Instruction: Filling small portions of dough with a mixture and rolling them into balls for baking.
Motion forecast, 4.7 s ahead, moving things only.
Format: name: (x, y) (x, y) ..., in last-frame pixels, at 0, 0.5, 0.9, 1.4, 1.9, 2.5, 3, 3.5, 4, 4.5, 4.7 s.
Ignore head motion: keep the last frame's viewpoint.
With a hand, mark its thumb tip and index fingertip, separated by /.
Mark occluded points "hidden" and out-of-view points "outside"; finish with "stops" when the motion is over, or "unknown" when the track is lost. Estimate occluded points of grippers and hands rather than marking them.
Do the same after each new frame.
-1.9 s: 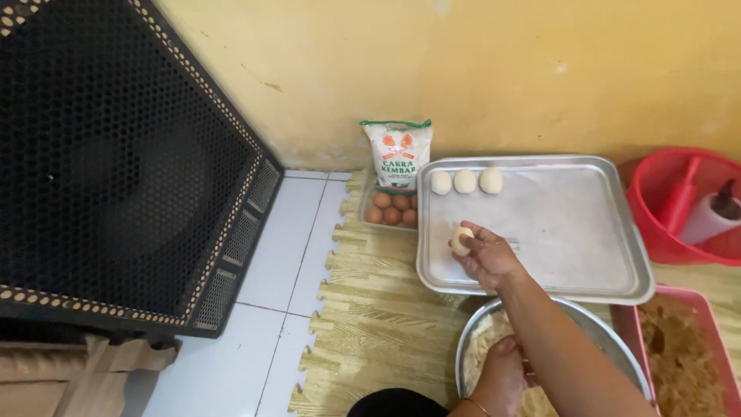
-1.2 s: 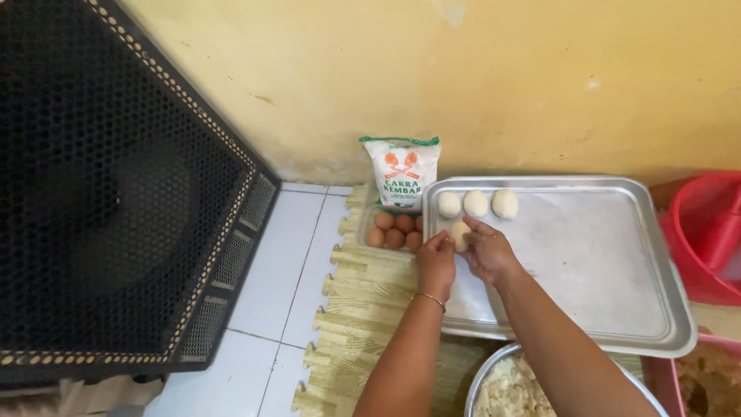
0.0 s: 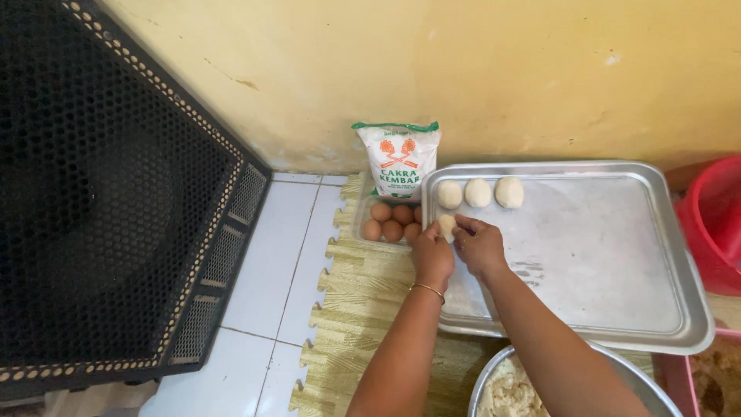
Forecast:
portion of pale dough: hidden hidden hidden hidden hidden hidden hidden (553, 410) outside outside outside
left hand: (441, 235)/(440, 223) (438, 233)/(437, 221) (460, 326)/(464, 305) (499, 412)/(498, 387) outside/(497, 406) (494, 416)/(496, 396) outside/(497, 399) (498, 410)/(510, 393) (488, 384)/(522, 399) (515, 408)/(545, 411) (519, 413)/(541, 410)
right hand: (455, 230)/(458, 222) (455, 234)/(458, 222) (491, 297)/(487, 282) (517, 396)/(514, 365) (517, 380)/(512, 353) (526, 380)/(518, 362) (536, 404)/(523, 361) (547, 414)/(537, 385) outside outside outside

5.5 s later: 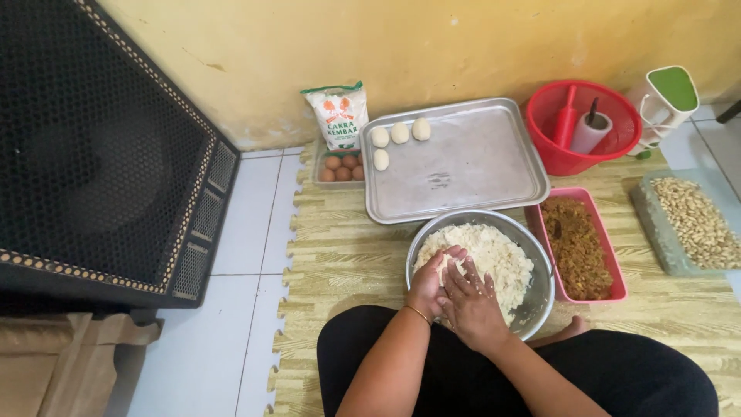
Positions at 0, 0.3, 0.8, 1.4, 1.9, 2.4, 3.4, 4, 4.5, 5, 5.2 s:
right hand: (440, 301)/(445, 275) (437, 309)/(444, 277) (445, 304)/(447, 279) (441, 313)/(444, 289) (433, 316)/(444, 274) (435, 321)/(441, 286) (428, 326)/(441, 282) (437, 319)/(444, 292) (437, 319)/(442, 286) (440, 319)/(447, 287) (436, 325)/(444, 284)

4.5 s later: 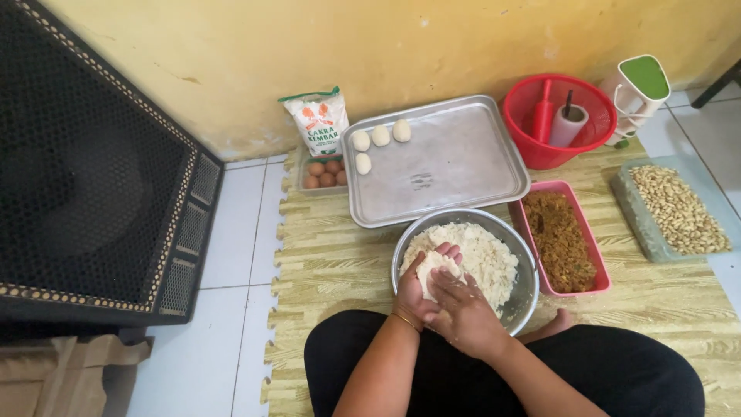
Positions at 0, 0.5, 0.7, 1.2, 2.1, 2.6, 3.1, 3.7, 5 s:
portion of pale dough: (438, 273) (435, 272) (435, 270) (439, 271) (432, 274) (435, 273) (438, 267) (442, 257) (445, 256)
left hand: (424, 255)/(447, 246) (420, 254)/(444, 243) (421, 253)/(444, 243) (425, 255)/(446, 245) (423, 253)/(445, 242) (425, 254)/(449, 244) (425, 251)/(447, 240) (425, 240)/(451, 226) (428, 238)/(453, 229)
right hand: (426, 318)/(430, 286) (428, 318)/(434, 287) (425, 324)/(431, 283) (421, 326)/(430, 283) (432, 311)/(443, 272) (422, 319)/(432, 275) (424, 322)/(432, 284) (436, 316)/(442, 278) (431, 319)/(440, 272)

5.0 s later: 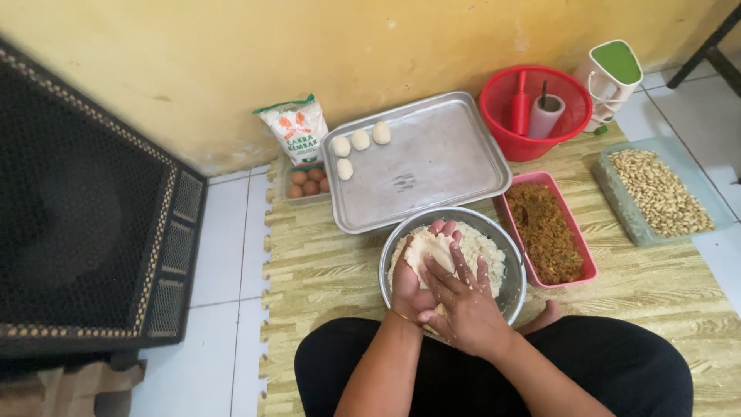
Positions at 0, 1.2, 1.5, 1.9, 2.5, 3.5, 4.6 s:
portion of pale dough: (430, 255) (425, 255) (435, 256) (473, 242) (491, 223) stops
metal spoon: (523, 217) (523, 217) (523, 217) (523, 214) (523, 212) (546, 203) (546, 217)
left hand: (412, 238)/(436, 227) (412, 238)/(432, 223) (425, 239)/(448, 227) (454, 218)/(481, 211) (474, 200)/(498, 194) stops
right hand: (418, 319)/(425, 271) (429, 311)/(435, 267) (435, 302)/(440, 265) (520, 234)/(513, 222) (524, 243)/(524, 244) (557, 219)/(553, 215) (569, 217)/(557, 215)

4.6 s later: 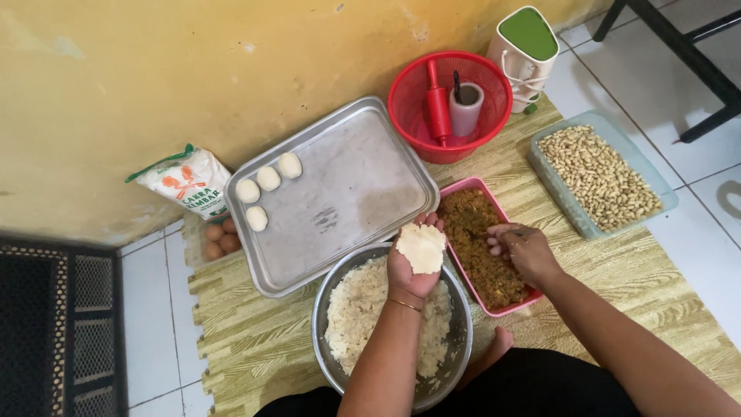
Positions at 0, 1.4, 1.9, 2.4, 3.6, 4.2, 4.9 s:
portion of pale dough: (421, 247) (450, 232) (449, 232) (423, 237) (447, 241) (448, 237) (432, 243)
metal spoon: (477, 235) (464, 234) (466, 228) (483, 231) (492, 224) (463, 237) (492, 230)
left hand: (399, 227)/(421, 213) (428, 213)/(446, 197) (425, 210)/(444, 195) (402, 220)/(418, 203) (427, 221)/(443, 206) (427, 217)/(444, 203) (412, 223)/(428, 205)
right hand: (499, 233)/(488, 231) (485, 259)/(482, 256) (500, 261)/(488, 254) (513, 239)/(504, 242) (540, 226)/(521, 224) (486, 270)/(478, 260) (511, 245)/(508, 243)

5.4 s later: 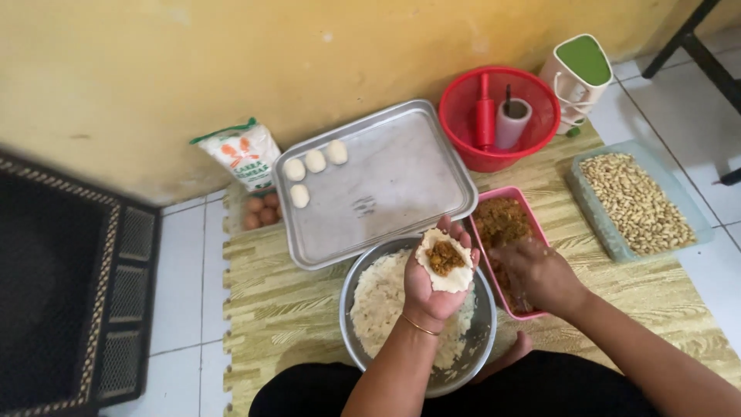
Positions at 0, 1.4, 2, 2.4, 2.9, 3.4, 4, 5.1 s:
portion of pale dough: (445, 261) (380, 295) (384, 298) (381, 297) (380, 296) (375, 299) stops
metal spoon: (500, 246) (481, 265) stops
left hand: (425, 237)/(443, 219) (369, 271)/(383, 260) (372, 274)/(384, 265) (370, 273)/(383, 264) (369, 275)/(382, 262) (362, 276)/(377, 259) (362, 271)/(369, 259) (360, 273)/(365, 264)
right hand: (507, 265)/(497, 255) (385, 303)/(382, 270) (393, 298)/(386, 283) (384, 306)/(385, 283) (377, 304)/(378, 286) (394, 300)/(380, 272) (374, 320)/(378, 281) (375, 329)/(372, 287)

